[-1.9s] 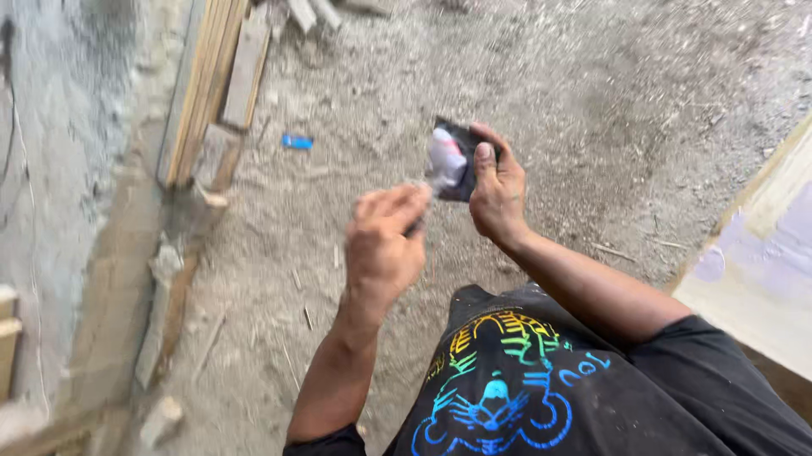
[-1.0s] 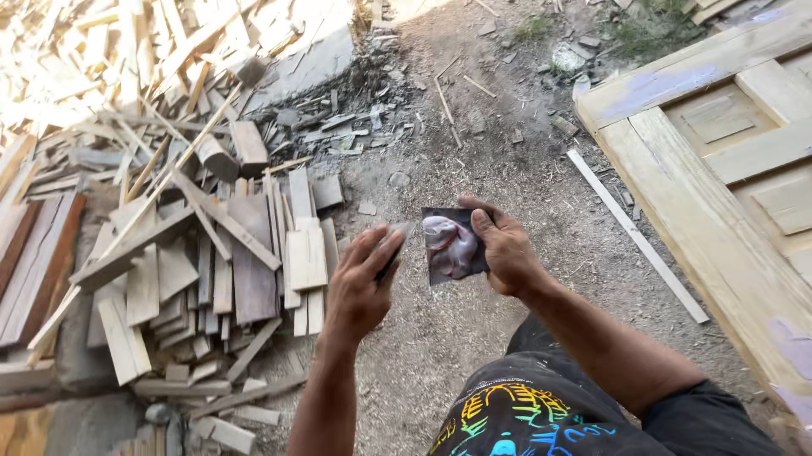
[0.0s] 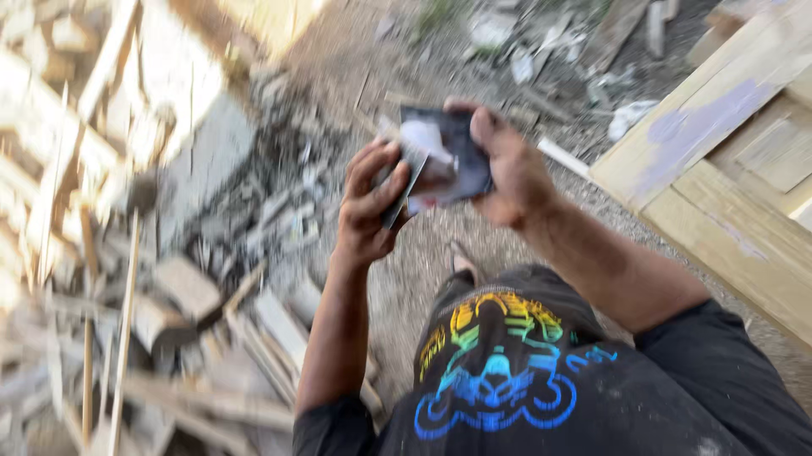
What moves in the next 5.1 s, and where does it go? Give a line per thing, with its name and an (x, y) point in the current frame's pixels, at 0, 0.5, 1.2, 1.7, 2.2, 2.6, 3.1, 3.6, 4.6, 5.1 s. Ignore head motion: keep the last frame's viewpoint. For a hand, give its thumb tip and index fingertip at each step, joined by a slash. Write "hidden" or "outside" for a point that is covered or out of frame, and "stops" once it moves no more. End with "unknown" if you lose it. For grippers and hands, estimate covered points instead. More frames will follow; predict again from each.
wide metal scraper loaded with lilac filler: (441, 155) (495, 7) outside outside outside outside outside outside outside outside
small dark metal putty scraper: (402, 180) outside outside outside outside outside outside outside outside hidden
left hand: (416, 206)/(409, 169) outside outside outside outside outside outside outside outside unknown
right hand: (487, 116)/(456, 111) (537, 10)/outside outside outside outside outside outside outside outside outside

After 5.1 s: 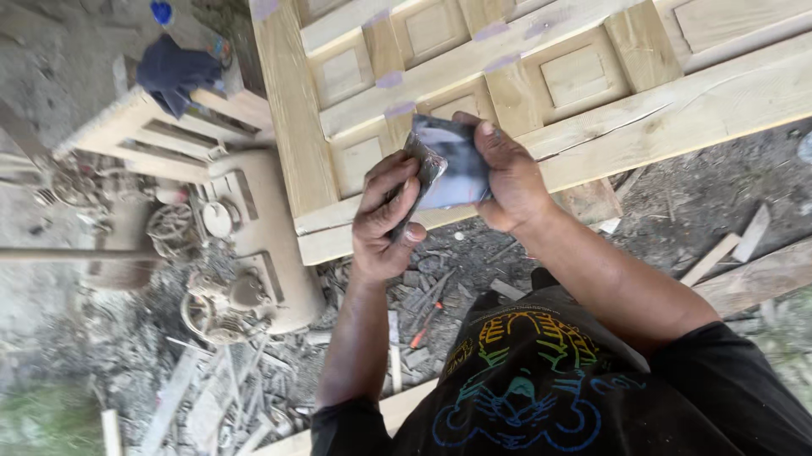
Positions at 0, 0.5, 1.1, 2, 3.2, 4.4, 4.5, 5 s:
wide metal scraper loaded with lilac filler: (453, 162) (512, 124) (518, 115) (412, 157) (464, 180) (596, 207) (597, 207) (576, 205)
small dark metal putty scraper: (420, 181) (473, 136) (481, 112) (402, 187) (432, 184) (367, 188) (367, 187) (351, 173)
left hand: (427, 234)/(421, 189) (477, 166)/(477, 135) (504, 142)/(491, 101) (410, 205)/(412, 183) (451, 210)/(451, 188) (352, 193)/(366, 177) (353, 194)/(367, 177) (347, 176)/(357, 164)
right hand: (489, 123)/(460, 122) (550, 96)/(527, 87) (555, 89)/(518, 93) (424, 134)/(419, 123) (487, 163)/(475, 153) (641, 201)/(619, 189) (643, 201)/(621, 190) (621, 192)/(598, 188)

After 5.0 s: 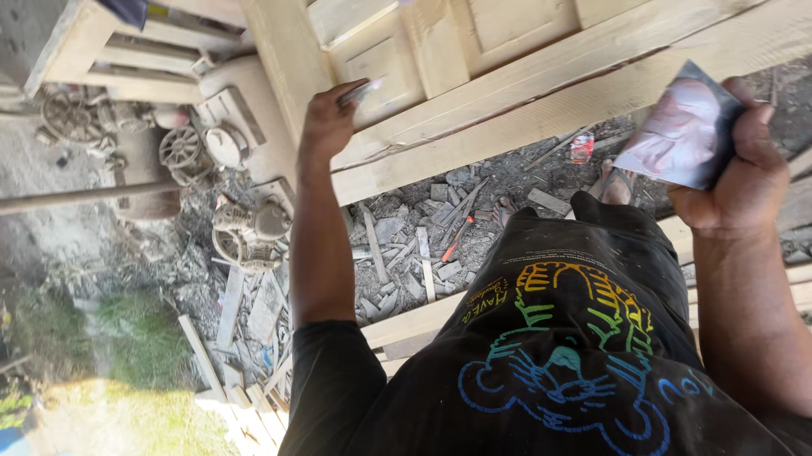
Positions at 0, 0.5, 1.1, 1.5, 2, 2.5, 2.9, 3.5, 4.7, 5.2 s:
wide metal scraper loaded with lilac filler: (683, 128) (704, 101) (706, 58) (644, 50) (776, 12) (745, 66) (699, 85) (627, 28) outside (781, 25)
small dark metal putty scraper: (360, 92) (448, 117) (560, 119) (603, 115) (493, 123) (423, 156) (377, 159) (605, 94) (560, 101) (490, 133)
left hand: (356, 98)/(367, 79) (432, 129)/(446, 101) (545, 137)/(578, 97) (559, 137)/(611, 114) (494, 145)/(508, 117) (417, 168)/(428, 140) (381, 184)/(384, 153) (584, 134)/(617, 93) (565, 134)/(582, 92) (492, 133)/(507, 113)
right hand: (767, 108)/(725, 102) (785, 76)/(750, 66) outside outside/(643, 0) outside outside/(757, 21) (760, 62)/(710, 52) (692, 11)/outside outside outside

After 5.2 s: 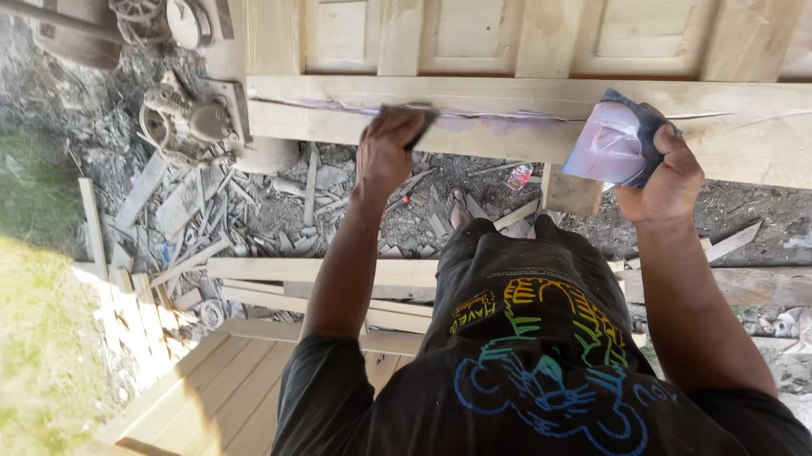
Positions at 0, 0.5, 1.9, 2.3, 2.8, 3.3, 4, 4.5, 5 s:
wide metal scraper loaded with lilac filler: (617, 141) (497, 121) (448, 136) (454, 148) (453, 148) (510, 153) (621, 156) (703, 159) (697, 152)
small dark metal putty scraper: (411, 124) (347, 123) (260, 99) (295, 113) (295, 118) (307, 85) (471, 98) (491, 110) (472, 116)
left hand: (413, 125)/(431, 113) (341, 131)/(358, 110) (254, 110)/(264, 95) (291, 131)/(300, 106) (290, 129)/(299, 112) (308, 99)/(310, 92) (481, 130)/(471, 111) (478, 126)/(516, 98) (463, 145)/(486, 119)
right hand: (668, 127)/(642, 103) (533, 101)/(514, 82) (472, 120)/(456, 109) (478, 132)/(464, 117) (480, 131)/(465, 113) (546, 142)/(534, 117) (670, 137)/(630, 125) (763, 150)/(729, 127) (755, 144)/(720, 118)

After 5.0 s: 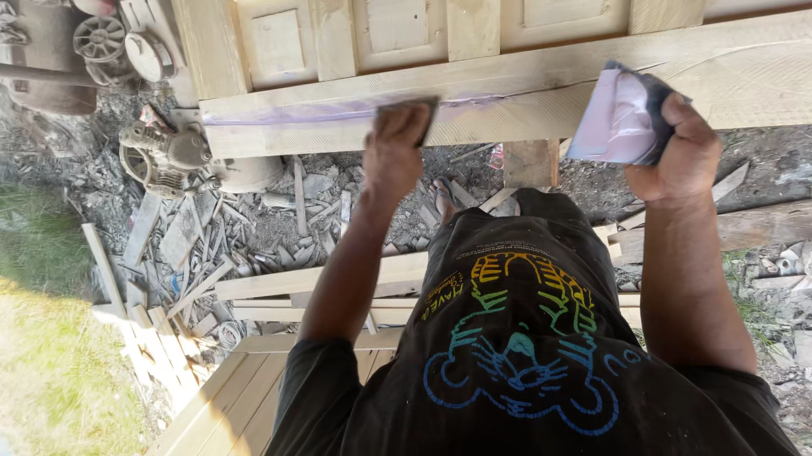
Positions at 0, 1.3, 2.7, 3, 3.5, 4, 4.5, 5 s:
wide metal scraper loaded with lilac filler: (622, 117) (608, 46) outside outside outside (798, 46) outside outside
small dark metal putty scraper: (412, 119) (545, 129) (527, 126) (488, 127) (424, 128) (352, 128) (539, 84) (695, 54)
left hand: (410, 149)/(426, 120) (526, 135)/(564, 117) (523, 138)/(539, 111) (495, 139)/(506, 121) (422, 148)/(433, 127) (353, 143)/(362, 125) (555, 110)/(541, 93) (675, 88)/(701, 28)
right hand: (672, 99)/(635, 80) (676, 20)/outside outside outside outside outside outside outside

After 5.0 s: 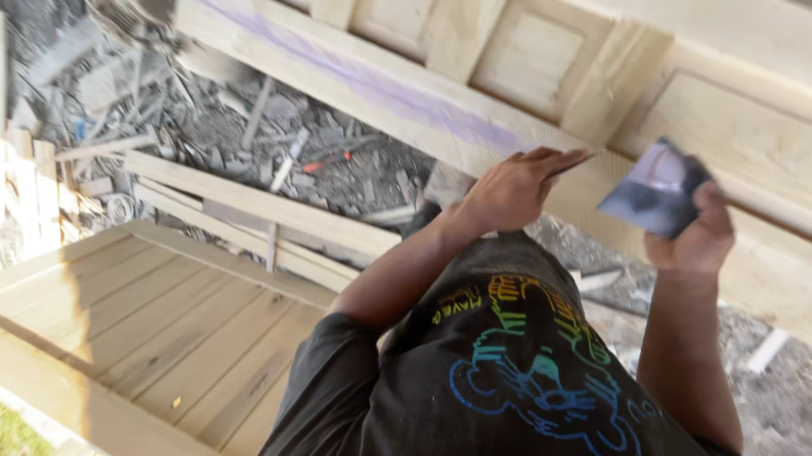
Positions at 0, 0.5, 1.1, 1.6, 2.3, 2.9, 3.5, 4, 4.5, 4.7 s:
wide metal scraper loaded with lilac filler: (655, 189) (359, 102) (282, 69) (329, 18) (257, 9) (319, 49) (267, 22) (286, 37) (301, 51) (296, 59)
small dark metal putty scraper: (571, 163) (295, 128) (211, 57) (262, 74) (175, 11) (213, 24) (200, 49) outside (196, 7) (196, 44)
left hand: (550, 181)/(582, 148) (316, 159)/(295, 128) (207, 78)/(207, 28) (248, 94)/(266, 75) (178, 38)/(183, 14) (217, 44)/(217, 24) (192, 81)/(196, 51) (166, 5)/outside (195, 21)/(200, 3) (188, 38)/(203, 36)
right hand: (709, 181)/(687, 153) (385, 79)/(376, 60) (296, 50)/(291, 20) outside (276, 1)/outside (327, 57)/(353, 39) (276, 21)/outside (292, 27)/(294, 8) (308, 50)/(307, 30) (300, 52)/(309, 28)

